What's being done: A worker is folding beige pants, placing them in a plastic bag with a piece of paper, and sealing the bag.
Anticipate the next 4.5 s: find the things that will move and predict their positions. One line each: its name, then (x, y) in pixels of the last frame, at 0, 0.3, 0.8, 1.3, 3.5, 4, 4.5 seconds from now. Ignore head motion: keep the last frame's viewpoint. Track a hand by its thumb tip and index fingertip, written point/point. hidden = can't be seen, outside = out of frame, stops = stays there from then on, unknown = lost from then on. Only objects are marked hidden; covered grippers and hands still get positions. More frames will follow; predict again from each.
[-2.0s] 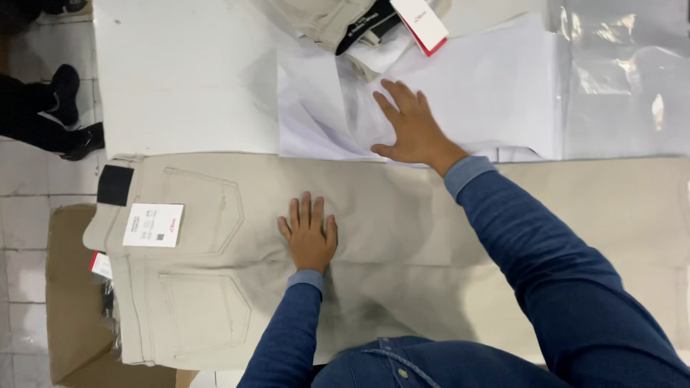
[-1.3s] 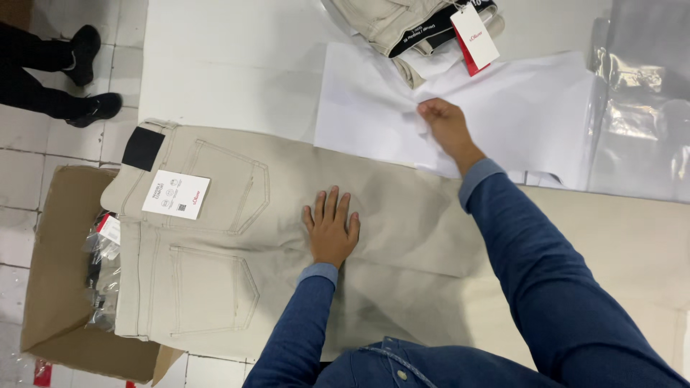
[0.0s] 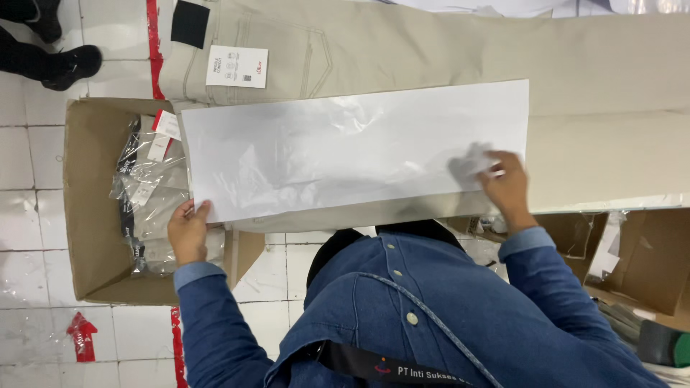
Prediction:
beige pants: (431, 65) (431, 65) (431, 65) (431, 65) (530, 157) (525, 151) (452, 160)
long white paper sheet: (361, 151) (359, 153) (368, 136) (365, 162) hidden hidden hidden
left hand: (209, 205)/(198, 204) (201, 210)/(201, 210) (191, 196)/(189, 195) (229, 202)/(211, 190) unknown
right hand: (483, 182)/(488, 159) (525, 173)/(526, 170) (558, 155)/(565, 154) (510, 188)/(530, 175) outside outside outside

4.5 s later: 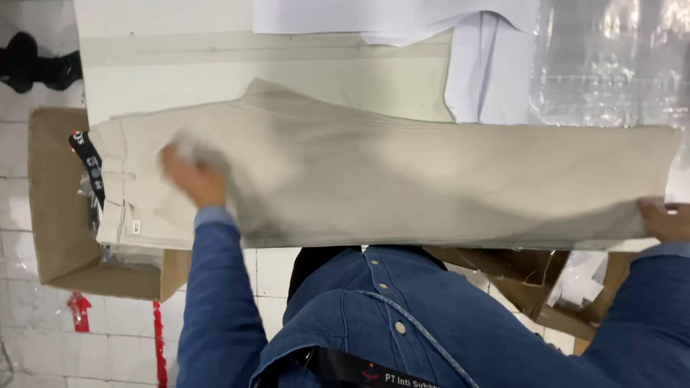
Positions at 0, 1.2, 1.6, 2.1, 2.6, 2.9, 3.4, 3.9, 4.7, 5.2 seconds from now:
beige pants: (361, 178) (274, 173) (286, 172) stops
short white paper sheet: (496, 70) (496, 70) (496, 70) (501, 80) (499, 80) (498, 81) (498, 76) (500, 80) (500, 83) (525, 77)
left hand: (191, 171)/(173, 159) (296, 165)/(263, 135) (298, 165)/(265, 135) (297, 167)/(266, 137) (301, 166)/(269, 138) (302, 166)/(270, 138) (303, 165)/(270, 137) (302, 166)/(271, 137) (300, 168)/(269, 138) (293, 162)/(269, 139)
right hand: (633, 189)/(672, 198) (370, 164)/(378, 147) (509, 92)/(509, 93) (507, 97)/(520, 82) (497, 109)/(506, 97) (481, 117)/(496, 105) (478, 115)/(482, 109) (498, 100)/(507, 99) (507, 97)/(518, 91) (534, 80)/(544, 83)

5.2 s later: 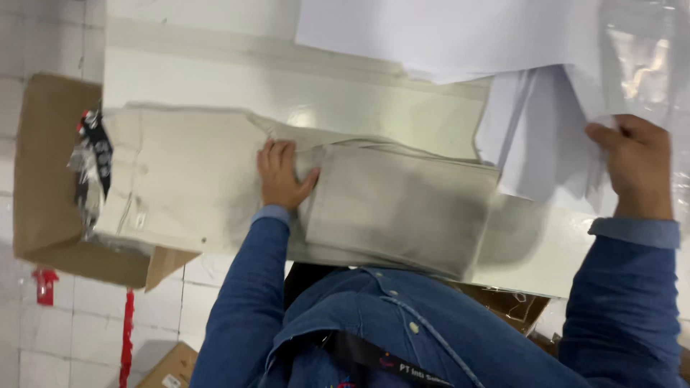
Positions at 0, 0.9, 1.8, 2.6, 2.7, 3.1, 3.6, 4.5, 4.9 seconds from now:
beige pants: (291, 189) (291, 189) (298, 192) (382, 194) (389, 200) (355, 202) (362, 176) (345, 148) (345, 148)
short white paper sheet: (561, 135) (210, 180) (204, 198) hidden hidden hidden hidden hidden hidden
clear printed plastic bag: (647, 75) (647, 75) (647, 75) (647, 75) (647, 75) (647, 75) (647, 75) (642, 51) (644, 70)
left hand: (315, 180)/(293, 154) (92, 178)/(139, 183) (114, 220)/(96, 212) (415, 235)/(425, 207) (388, 184)/(389, 155) (291, 142)/(276, 144) (290, 232)/(276, 218) unknown
right hand: (572, 140)/(581, 145) (223, 231)/(219, 204) (269, 156)/(262, 147) (443, 246)/(450, 234) (454, 246)/(459, 236) (432, 234)/(451, 214) (340, 176)/(373, 153) (602, 119)/(598, 116) (675, 79)/(669, 79)

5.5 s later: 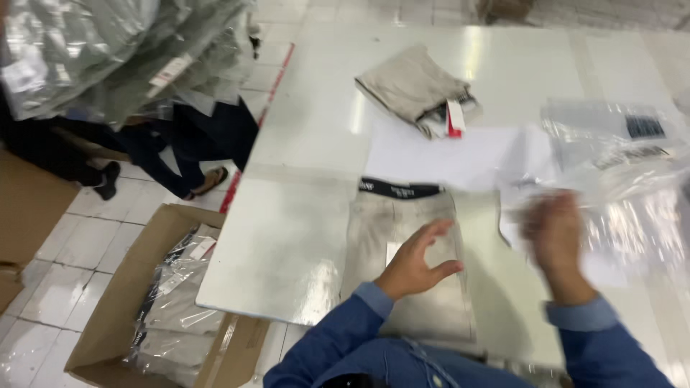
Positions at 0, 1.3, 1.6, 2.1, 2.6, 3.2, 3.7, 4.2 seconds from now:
beige pants: (408, 259) (408, 259) (408, 259) (408, 259) (408, 259) (403, 270) (394, 288) (417, 228)
clear printed plastic bag: (609, 162) (422, 144) (412, 156) (411, 178) (404, 186) (400, 256) (403, 261) (409, 220)
left hand: (450, 262)/(442, 228) (305, 113)/(315, 104) (361, 178)/(362, 164) (350, 202)/(352, 190) (347, 207)/(345, 200) (333, 320)/(340, 309) (271, 238)/(281, 228) (403, 122)/(402, 143)

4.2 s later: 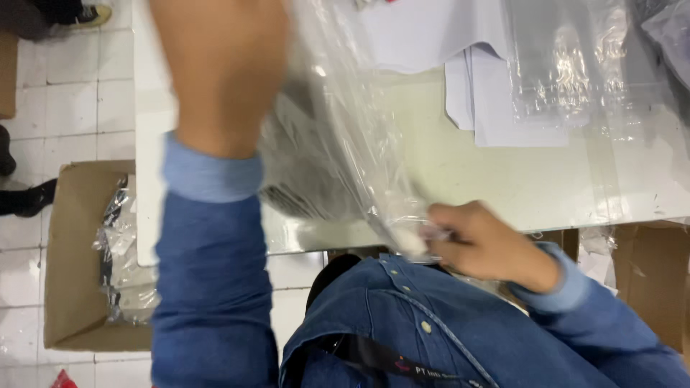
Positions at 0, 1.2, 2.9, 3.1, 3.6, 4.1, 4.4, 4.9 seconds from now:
beige pants: (318, 156) (352, 138) (347, 155) (347, 155) (350, 152) (332, 162) (252, 200) (127, 234)
clear printed plastic bag: (329, 135) (346, 147) (340, 144) (347, 161) (347, 150) (338, 160) (279, 187) (161, 214)
left hand: outside/(262, 31) (305, 247)/(307, 243) (281, 262)/(280, 260) (294, 254)/(294, 241) (297, 226)/(294, 238) (303, 226)/(305, 223) (243, 240)/(257, 233) (196, 294)/(211, 287)
right hand: (431, 246)/(415, 251) (439, 209)/(437, 210) (523, 268)/(530, 280) (446, 226)/(443, 213) (427, 189)/(434, 201) (393, 211)/(387, 189) (322, 240)/(315, 234) (191, 214)/(200, 202)

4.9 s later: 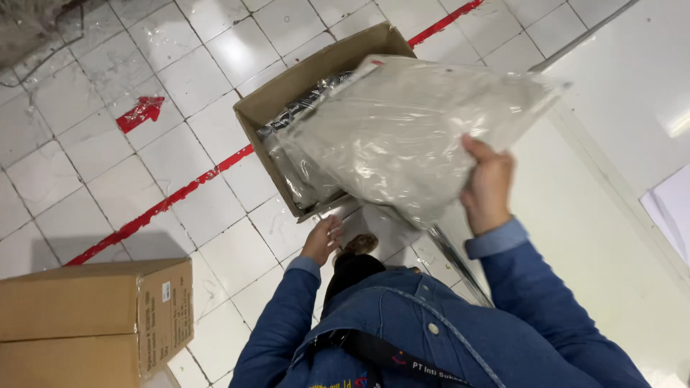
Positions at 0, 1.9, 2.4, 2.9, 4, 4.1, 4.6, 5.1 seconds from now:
beige pants: hidden outside (623, 365) (525, 259) (452, 175) (452, 171) (462, 173) (463, 170)
left hand: (333, 221)/(335, 222) (593, 337)/(585, 335) (590, 248)/(611, 250) unknown
right hand: (460, 146)/(464, 141) outside outside outside (506, 182)/(506, 185) (516, 207)/(516, 212) (510, 163)/(511, 160) (501, 157)/(502, 160)

